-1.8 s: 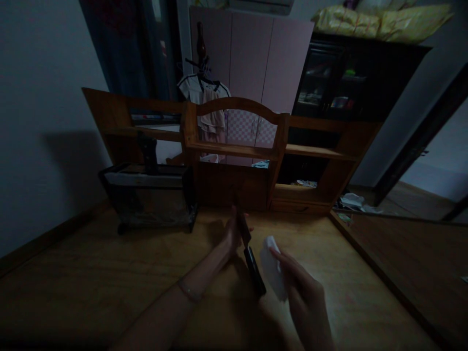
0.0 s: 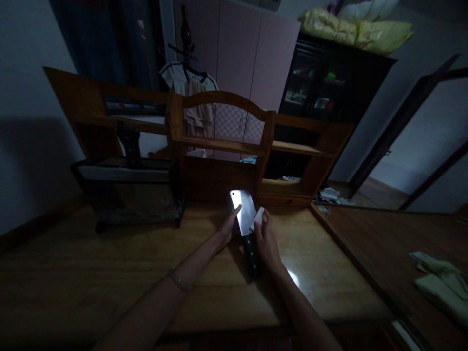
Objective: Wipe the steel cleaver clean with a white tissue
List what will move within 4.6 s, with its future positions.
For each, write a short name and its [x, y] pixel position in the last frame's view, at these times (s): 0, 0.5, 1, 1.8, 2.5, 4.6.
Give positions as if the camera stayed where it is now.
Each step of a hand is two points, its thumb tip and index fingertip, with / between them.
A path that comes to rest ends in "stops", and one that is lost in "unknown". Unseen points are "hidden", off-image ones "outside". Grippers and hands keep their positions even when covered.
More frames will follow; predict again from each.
steel cleaver with black handle: [245, 224] [245, 223] [246, 224] [245, 224] [243, 219] [232, 226]
white tissue: [257, 218] [252, 220] [268, 225] [256, 230] [244, 234] [261, 264]
left hand: [242, 206]/[250, 209] [241, 207]/[250, 210] [240, 207]/[248, 211] [237, 206]/[246, 209] [230, 204]/[245, 206] [228, 203]/[236, 206]
right hand: [258, 222]/[265, 210] [254, 232]/[255, 215] [274, 219]/[267, 228] unknown

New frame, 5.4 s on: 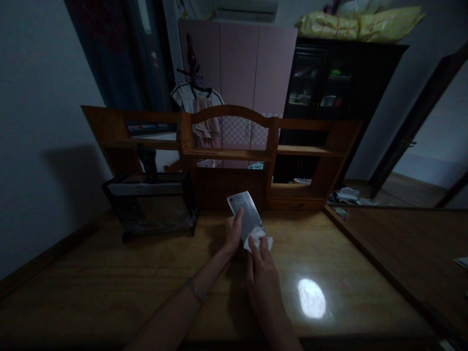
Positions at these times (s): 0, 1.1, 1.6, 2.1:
white tissue: [258, 241] [248, 237] [246, 239] [259, 241]
right hand: [252, 256]/[251, 238] [244, 253]/[238, 238] [249, 244]/[244, 251] [261, 255]/[253, 239]

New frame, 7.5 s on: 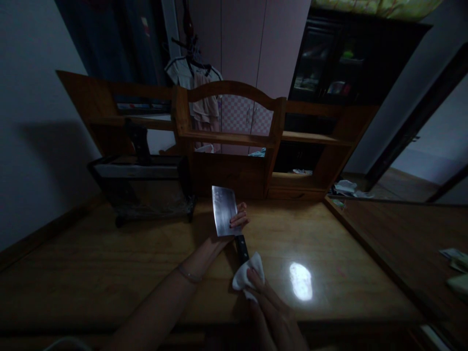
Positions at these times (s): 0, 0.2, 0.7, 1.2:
white tissue: [248, 273] [257, 266] [246, 244] [252, 263]
right hand: [259, 307]/[249, 282] [267, 294]/[259, 268] [247, 262]/[241, 241] [256, 290]/[246, 267]

